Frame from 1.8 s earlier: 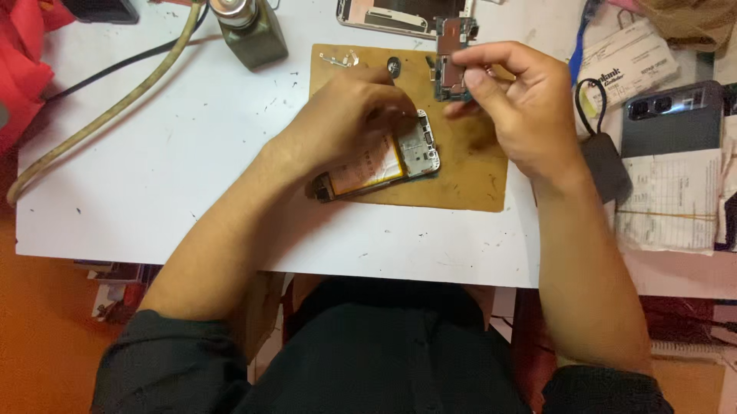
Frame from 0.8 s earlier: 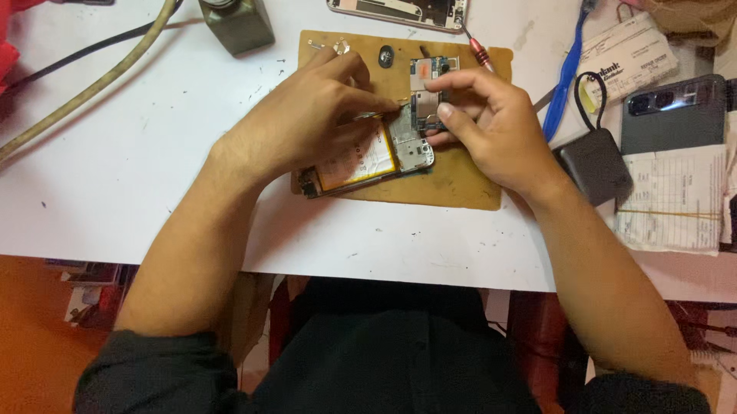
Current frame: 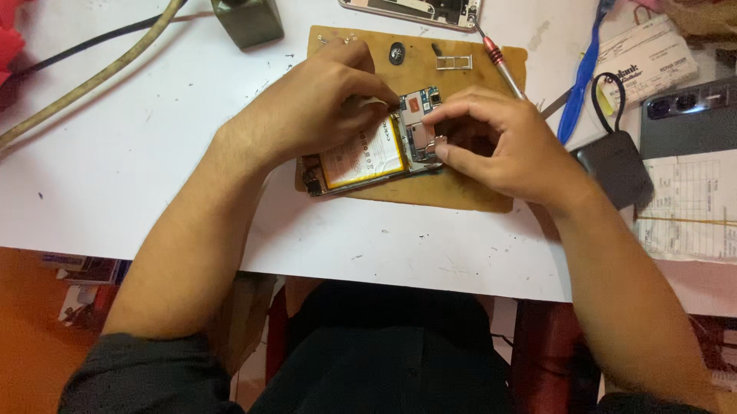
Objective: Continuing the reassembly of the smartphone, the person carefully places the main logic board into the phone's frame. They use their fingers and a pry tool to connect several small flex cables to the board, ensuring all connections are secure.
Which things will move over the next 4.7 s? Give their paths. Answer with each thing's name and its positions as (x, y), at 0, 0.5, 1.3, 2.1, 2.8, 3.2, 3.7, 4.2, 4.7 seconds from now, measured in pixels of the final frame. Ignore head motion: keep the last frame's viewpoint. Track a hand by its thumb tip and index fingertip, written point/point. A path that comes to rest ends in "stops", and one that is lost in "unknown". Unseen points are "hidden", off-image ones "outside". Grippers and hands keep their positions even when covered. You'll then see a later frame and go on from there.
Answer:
blue logic board with metal shields: (421, 124) (424, 125) (425, 124) (420, 133) (419, 138) (420, 138) (421, 132) (422, 141) (420, 142)
left hand: (379, 110)/(399, 107) (388, 119)/(393, 118) (397, 132)/(385, 114) (384, 118)/(388, 117) (374, 109)/(388, 113) (386, 197)/(385, 112) (382, 163)/(388, 105) (399, 133)/(388, 122) (399, 132)/(388, 122)
right hand: (435, 150)/(424, 125) (441, 166)/(433, 124) (442, 168)/(429, 79) (437, 174)/(422, 93) (435, 178)/(418, 102) (436, 183)/(419, 107) (432, 179)/(427, 101) (433, 190)/(429, 105) (433, 190)/(430, 104)

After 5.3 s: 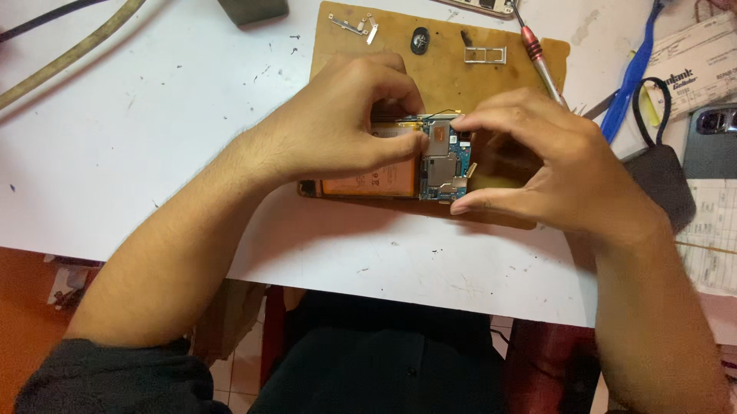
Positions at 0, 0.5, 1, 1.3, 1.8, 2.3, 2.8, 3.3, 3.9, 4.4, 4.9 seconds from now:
blue logic board with metal shields: (446, 160) (447, 162) (448, 166) (448, 164) (453, 165) (463, 173) (455, 177) (454, 195) (444, 203) (448, 187) (452, 200)
opened white smartphone with battery: (383, 161) (384, 163) (385, 164) (386, 165) (393, 162) (403, 171) (398, 174) (400, 185) (394, 190) (397, 179) (397, 196)
left hand: (416, 141)/(409, 131) (414, 140)/(412, 136) (426, 141)/(411, 137) (421, 142)/(412, 134) (433, 144)/(415, 134) (450, 156)/(428, 144) (439, 158)/(423, 144) (451, 169)/(428, 164) (452, 176)/(413, 167) (446, 160)/(408, 151) (457, 144)/(434, 181)
right hand: (457, 217)/(459, 123) (455, 220)/(467, 123) (454, 219)/(468, 128) (454, 226)/(464, 122) (455, 155)/(457, 95) (461, 164)/(471, 115) (482, 145)/(465, 130) (490, 160)/(472, 135) (481, 172)/(488, 150) (480, 154)/(473, 131) (479, 161)/(495, 144)

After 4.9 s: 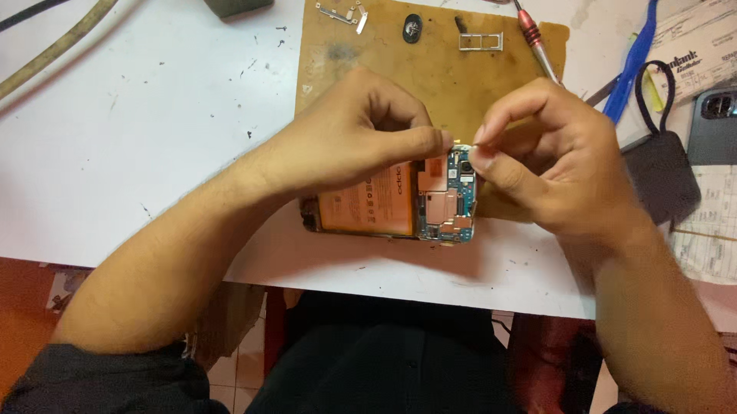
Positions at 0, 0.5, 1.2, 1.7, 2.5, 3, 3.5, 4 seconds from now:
blue logic board with metal shields: (446, 197) (460, 173) (448, 115) (479, 121) (495, 127) (475, 104) (477, 103) (476, 80)
opened white smartphone with battery: (388, 194) (399, 189) (397, 156) (429, 162) (449, 173) (444, 161) (453, 158) (457, 141)
left hand: (449, 139)/(426, 178) (436, 113)/(432, 143) (428, 126)/(431, 100) (451, 140)/(464, 108) (455, 107)/(442, 112) (439, 104)/(439, 104) (440, 107)/(447, 99) (434, 89)/(445, 75)
right hand: (473, 155)/(489, 137) (484, 126)/(470, 116) (478, 124)/(482, 78) (473, 113)/(475, 74) (472, 116)/(479, 85) (459, 107)/(490, 72) (520, 77)/(520, 71) (496, 82)/(525, 53)

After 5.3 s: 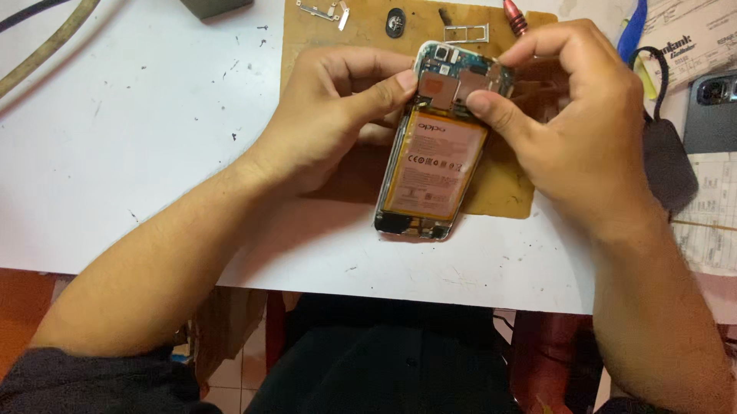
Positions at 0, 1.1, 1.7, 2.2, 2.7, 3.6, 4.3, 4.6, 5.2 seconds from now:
blue logic board with metal shields: (461, 83) (483, 113) (476, 101) (478, 99) (482, 106) (473, 115) (461, 101) (463, 103) hidden
opened white smartphone with battery: (438, 145) (460, 170) (455, 159) (454, 156) (459, 162) (449, 170) (440, 158) (441, 157) (490, 101)
left hand: (416, 80)/(435, 77) (440, 111)/(458, 106) (429, 102)/(449, 96) (429, 100)/(448, 91) (436, 105)/(456, 101) (439, 115)/(448, 107) (440, 111)/(421, 91) (438, 107)/(411, 90) (403, 126)/(423, 128)
right hand: (469, 90)/(510, 61) (482, 96)/(483, 94) (513, 70)/(523, 71) (521, 69)/(517, 55) (489, 90)/(484, 63) (470, 98)/(473, 75) (498, 91)/(500, 69) (498, 93)/(504, 59) (502, 170)/(497, 184)

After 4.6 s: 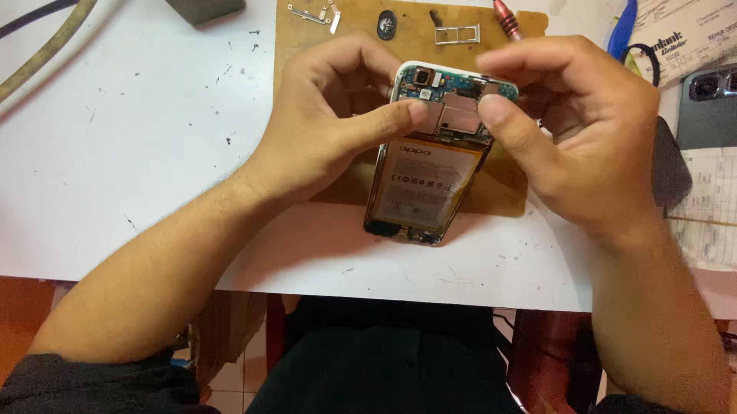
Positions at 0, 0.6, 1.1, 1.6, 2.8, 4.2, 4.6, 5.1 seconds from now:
blue logic board with metal shields: (451, 105) hidden hidden hidden (454, 97) (460, 145) (460, 150) (451, 153)
opened white smartphone with battery: (431, 159) (474, 104) (513, 95) (525, 99) (433, 157) (414, 192) (414, 196) (407, 197)
left hand: (426, 110)/(399, 94) (387, 131)/(408, 132) (403, 155)/(352, 185) (396, 151)/(361, 180) (423, 101)/(454, 117) (427, 126)/(451, 146) (432, 133)/(443, 161) (430, 136)/(434, 163)
right hand: (486, 95)/(492, 60) (490, 171)/(485, 185) (514, 195)/(510, 214) (521, 209)/(494, 241) (474, 114)/(498, 92) (489, 88)/(446, 109) (467, 109)/(458, 107) (471, 110)/(463, 102)

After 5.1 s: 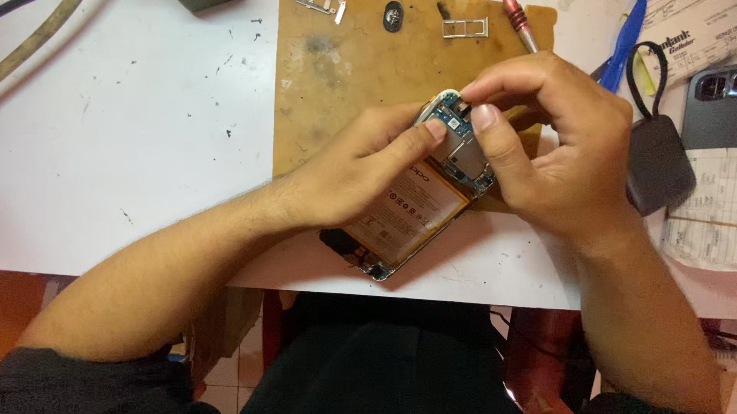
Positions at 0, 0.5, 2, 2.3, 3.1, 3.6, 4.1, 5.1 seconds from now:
blue logic board with metal shields: (461, 146) (457, 148) (481, 157) (482, 161) (479, 168) (476, 170) (475, 175) (467, 157)
opened white smartphone with battery: (415, 191) (413, 194) (424, 194) (425, 196) (421, 202) (418, 204) (416, 207) (409, 201)
left hand: (440, 128)/(442, 157) (440, 129)/(434, 160) (452, 160)/(469, 170) (461, 181)/(476, 179) (460, 182)/(466, 185) (457, 186)/(465, 185) (467, 167)/(438, 193) (456, 152)/(436, 174)
right hand: (483, 103)/(474, 94) (485, 109)/(462, 109) (483, 100)/(482, 99) (482, 103)/(484, 105) (474, 126)/(479, 118) (463, 134)/(478, 121) (456, 138)/(491, 110) (453, 140)/(445, 125)

